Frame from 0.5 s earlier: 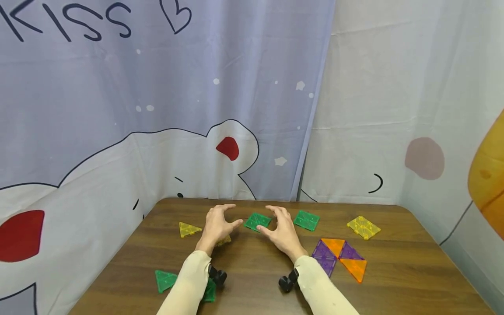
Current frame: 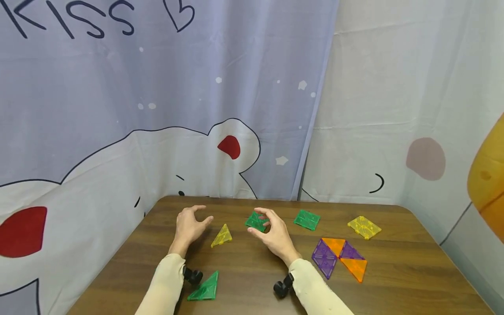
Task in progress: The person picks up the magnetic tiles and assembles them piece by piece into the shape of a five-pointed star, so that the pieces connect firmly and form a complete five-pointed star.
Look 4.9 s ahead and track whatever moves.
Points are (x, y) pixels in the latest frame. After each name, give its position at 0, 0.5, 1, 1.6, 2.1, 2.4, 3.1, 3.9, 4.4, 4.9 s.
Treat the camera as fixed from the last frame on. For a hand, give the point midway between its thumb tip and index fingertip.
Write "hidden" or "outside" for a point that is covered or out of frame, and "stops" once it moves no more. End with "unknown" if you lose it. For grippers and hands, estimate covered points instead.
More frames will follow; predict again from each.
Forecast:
yellow triangle tile: (189, 227) (189, 227) (190, 227) (205, 232) (212, 237) (217, 239) stops
left hand: (207, 211) (195, 220) (193, 226) (205, 230) (216, 236) (221, 238) (221, 238) (211, 231) (189, 241) (175, 251)
right hand: (248, 218) (229, 232) (223, 242) (230, 241) (229, 238) (227, 239) (227, 238) (233, 228) (229, 240) (223, 254)

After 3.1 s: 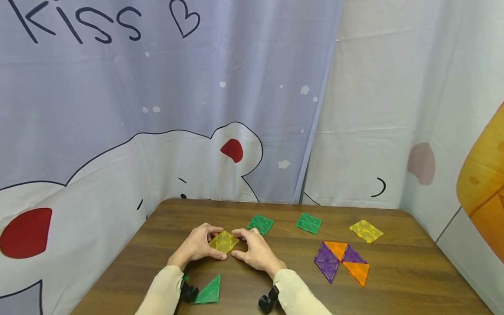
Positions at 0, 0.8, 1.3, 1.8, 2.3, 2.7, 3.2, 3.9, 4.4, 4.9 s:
green triangle tile: (186, 278) (186, 278) (186, 278) (186, 278) (168, 282) (174, 280) (186, 283) (202, 289) stops
green triangle tile: (209, 292) (209, 292) (209, 292) (209, 292) (209, 292) (208, 293) (220, 288) stops
left hand: (223, 241) (213, 234) (192, 243) (178, 253) (175, 266) (179, 269) (191, 274) (207, 281) (210, 284) (211, 284)
right hand: (229, 240) (236, 231) (232, 243) (226, 257) (216, 282) (214, 290) (215, 287) (212, 285) stops

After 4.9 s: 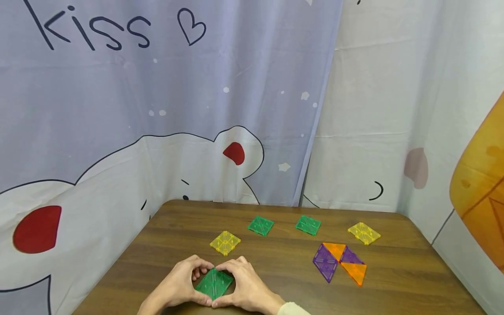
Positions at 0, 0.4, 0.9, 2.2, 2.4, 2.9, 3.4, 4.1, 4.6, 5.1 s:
purple and orange tile assembly: (339, 260) (339, 260) (339, 260) (336, 260) (324, 261) (302, 263) (301, 264) (301, 264) (301, 266) (303, 269)
left hand: (212, 282) (210, 278) (214, 260) (277, 254) (280, 256) (283, 261) (285, 263) (289, 265) (288, 269) (284, 266)
right hand: (211, 284) (212, 280) (236, 254) (335, 259) (324, 259) (305, 262) (313, 266) (312, 266) (315, 259) (313, 264)

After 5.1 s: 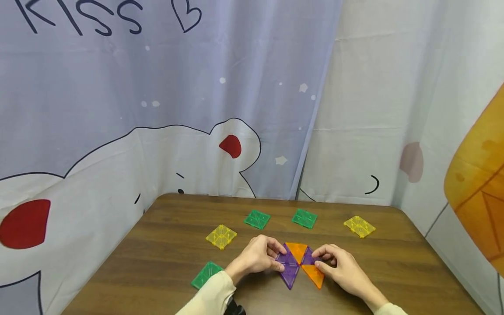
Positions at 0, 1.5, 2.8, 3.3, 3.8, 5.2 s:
yellow diamond tile pair: (359, 227) (359, 227) (359, 227) (359, 227) (357, 225) (335, 246)
left hand: (281, 260) (284, 253) (288, 258) (288, 258) (289, 257) (303, 241)
right hand: (310, 257) (310, 253) (330, 235) (361, 220) (354, 229) (336, 247)

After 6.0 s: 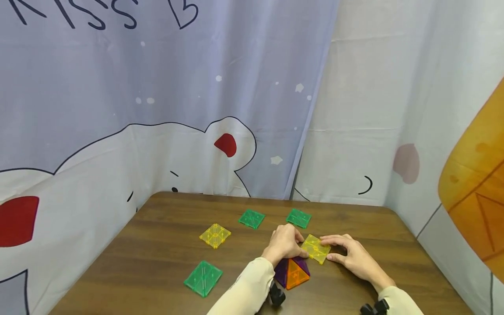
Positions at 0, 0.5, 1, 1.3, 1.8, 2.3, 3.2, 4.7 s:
purple and orange tile assembly: (293, 271) (293, 271) (293, 271) (293, 271) (291, 265) (290, 259) (290, 259) (282, 265)
yellow diamond tile pair: (316, 249) (317, 247) (320, 248) (321, 248) (320, 247) (319, 246) (307, 255) (302, 269)
left hand: (303, 247) (303, 246) (307, 244) (308, 241) (289, 254) (287, 257) (286, 257) (276, 259)
right hand: (319, 247) (319, 245) (322, 243) (324, 242) (324, 241) (323, 240) (315, 244) (303, 232)

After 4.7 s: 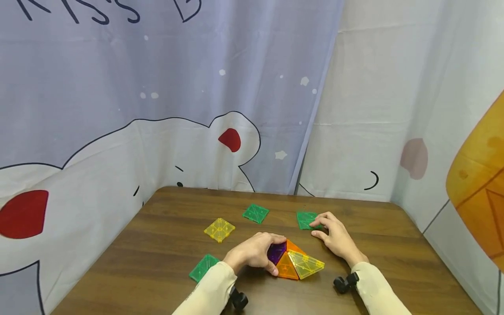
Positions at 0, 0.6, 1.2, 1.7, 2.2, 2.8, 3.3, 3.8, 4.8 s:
purple and orange tile assembly: (286, 260) (286, 261) (286, 261) (286, 261) (286, 261) (286, 259) (286, 253) (288, 255) (292, 250)
yellow diamond tile pair: (306, 264) (306, 265) (306, 265) (306, 265) (306, 265) (306, 265) (304, 260) (306, 262) (310, 254)
green diamond tile pair: (308, 220) (307, 224) (304, 228) (305, 230) (308, 231) (309, 233) (309, 240) (307, 242) (305, 234)
left hand: (280, 254) (289, 227) (294, 229) (293, 231) (295, 225) (282, 243) (283, 247) (286, 244) (288, 242)

